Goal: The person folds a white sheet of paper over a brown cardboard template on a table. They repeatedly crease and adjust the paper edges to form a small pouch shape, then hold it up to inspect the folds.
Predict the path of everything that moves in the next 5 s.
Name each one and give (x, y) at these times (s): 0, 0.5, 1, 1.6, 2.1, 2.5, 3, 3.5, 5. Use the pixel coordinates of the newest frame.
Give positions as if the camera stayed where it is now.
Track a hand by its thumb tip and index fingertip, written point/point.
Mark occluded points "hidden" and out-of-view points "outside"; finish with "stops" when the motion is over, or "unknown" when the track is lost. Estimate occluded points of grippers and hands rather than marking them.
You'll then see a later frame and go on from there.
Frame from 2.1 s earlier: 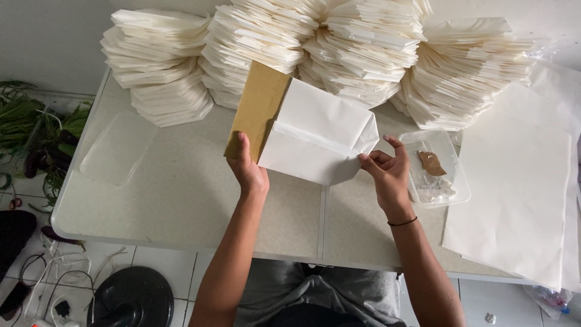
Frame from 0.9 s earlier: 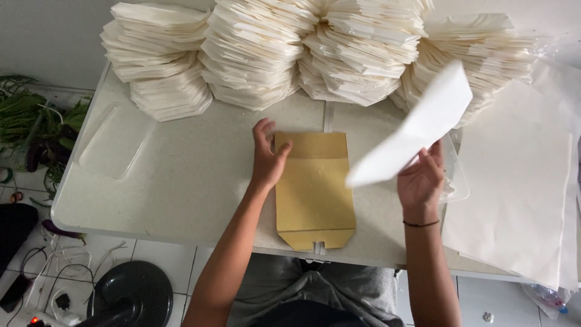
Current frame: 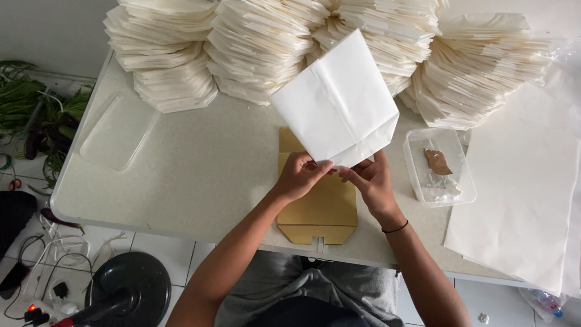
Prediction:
white folded paper pouch: (337, 102) (333, 108) (335, 106) (351, 107) (345, 112) (341, 112) (331, 120) (325, 121) (348, 108)
left hand: (333, 166)/(333, 169) (333, 167)/(324, 157) (327, 163)/(314, 140) (317, 154)/(304, 128) (303, 143)/(290, 125) (299, 137)/(285, 123) (282, 128)/(266, 122) (272, 117)/(255, 113) (299, 126)/(299, 130)
right hand: (341, 172)/(360, 142) (334, 168)/(357, 143) (339, 169)/(371, 139) (343, 168)/(370, 140) (336, 172)/(347, 150) (330, 175)/(336, 157) (322, 179)/(325, 164) (324, 183)/(328, 161) (350, 163)/(380, 128)

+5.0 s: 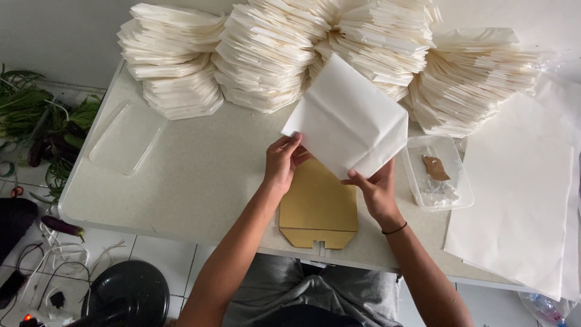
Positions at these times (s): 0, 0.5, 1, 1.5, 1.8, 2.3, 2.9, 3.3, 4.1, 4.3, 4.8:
white folded paper pouch: (348, 118) (350, 119) (350, 121) (348, 120) (331, 108) (334, 112) (334, 119) (367, 107) (349, 110) stops
left hand: (300, 135)/(301, 139) (300, 136)/(303, 141) (269, 125)/(276, 125) (330, 168)/(329, 165) (317, 155)/(315, 153) (341, 175)/(333, 153) (320, 180)/(315, 141) (336, 178)/(324, 146) (320, 166)/(302, 126) (317, 167)/(301, 127) (336, 173)/(316, 134)
right hand: (350, 170)/(378, 137) (348, 165)/(362, 150) (349, 166)/(364, 149) (346, 172)/(357, 157) (356, 168)/(364, 148) (343, 176)/(360, 151) (366, 166)/(382, 144) (341, 170)/(357, 151) (346, 172)/(365, 147) (349, 172)/(368, 145) (349, 169)/(368, 143)

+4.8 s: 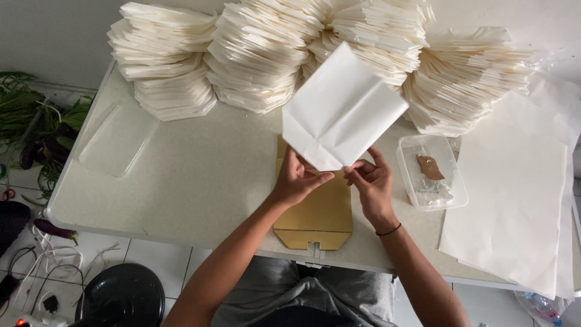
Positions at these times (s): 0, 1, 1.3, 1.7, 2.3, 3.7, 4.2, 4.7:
white folded paper pouch: (341, 108) (347, 126) (347, 125) (341, 117) (354, 113) (360, 101) stops
left hand: (332, 175)/(312, 135) (327, 185)/(317, 160) (324, 186)/(315, 163) (320, 180)/(314, 157) (331, 176)/(325, 161) (322, 153)/(322, 135) (329, 157)/(322, 141) (331, 159)/(324, 151)
right hand: (346, 170)/(364, 144) (398, 152)/(415, 137) (408, 152)/(424, 137) (418, 150)/(433, 137) (342, 172)/(356, 159) (342, 160)/(357, 142) (337, 163)/(353, 141) (340, 163)/(360, 142)

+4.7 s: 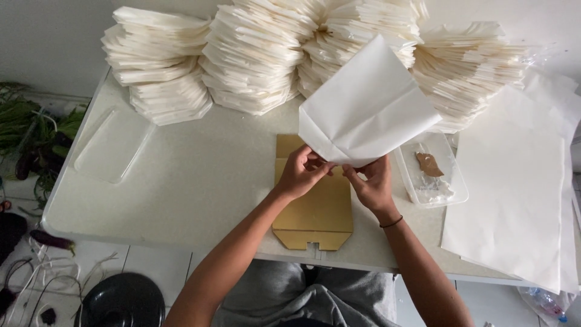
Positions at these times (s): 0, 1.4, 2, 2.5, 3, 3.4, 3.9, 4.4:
white folded paper pouch: (367, 104) (357, 77) (345, 76) (342, 81) (351, 88) (354, 92) (337, 76) (362, 90)
left hand: (336, 164)/(329, 155) (337, 135)/(331, 139) (321, 141)/(320, 136) (335, 145)/(330, 128) (333, 152)/(332, 141) (332, 153)/(334, 137) (334, 131)/(333, 143) (305, 130)/(304, 96)
right hand: (345, 167)/(363, 146) (341, 146)/(366, 114) (350, 138)/(374, 110) (352, 136)/(375, 108) (390, 121)/(417, 106) (420, 116)/(445, 110) (350, 140)/(381, 114) (328, 186)/(379, 136)

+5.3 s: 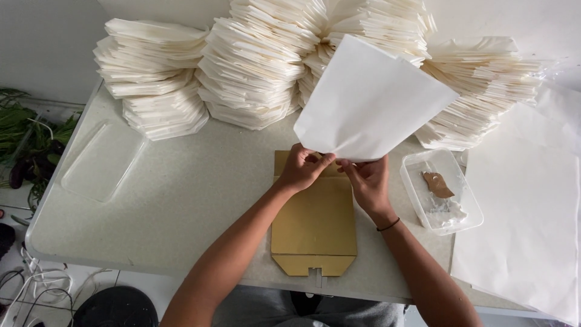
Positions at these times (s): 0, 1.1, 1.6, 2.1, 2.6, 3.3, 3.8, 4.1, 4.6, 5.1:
white folded paper pouch: (368, 100) (349, 91) (332, 96) (348, 107) (354, 114) (341, 115) (344, 108) (370, 130) (377, 100) (355, 98)
left hand: (327, 159)/(327, 158) (325, 160)/(324, 161) (336, 159)/(332, 147) (330, 171)/(331, 161) (331, 175)/(332, 156) (319, 153)/(322, 134) (315, 150)/(308, 119) (309, 147)/(306, 114) (318, 159)/(324, 143) (327, 153)/(328, 165)
right hand: (345, 162)/(364, 144) (354, 154)/(381, 130) (343, 162)/(366, 137) (384, 144)/(406, 127) (418, 137)/(439, 131) (381, 157)/(406, 134) (327, 213)/(363, 151) (343, 203)/(362, 175) (357, 156)/(393, 129) (352, 156)/(376, 133)

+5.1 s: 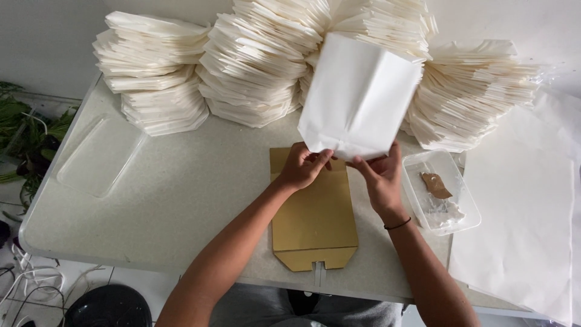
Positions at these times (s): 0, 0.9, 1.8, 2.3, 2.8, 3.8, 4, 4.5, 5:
white folded paper pouch: (360, 98) (340, 102) (331, 109) (323, 110) (343, 120) (365, 135) (366, 136) (331, 107) (358, 109)
left hand: (331, 152)/(331, 164) (333, 162)/(330, 156) (337, 166)/(333, 163) (340, 152)/(346, 145) (349, 178)/(347, 155) (350, 183)/(344, 151) (347, 181)/(343, 150) (345, 155)/(346, 144) (322, 141)/(319, 133)
right hand: (355, 155)/(380, 133) (342, 164)/(363, 138) (364, 152)/(386, 131) (353, 158)/(372, 135) (385, 146)/(404, 127) (434, 140)/(453, 129) (445, 139)/(462, 131) (347, 163)/(369, 135) (391, 146)/(417, 132)

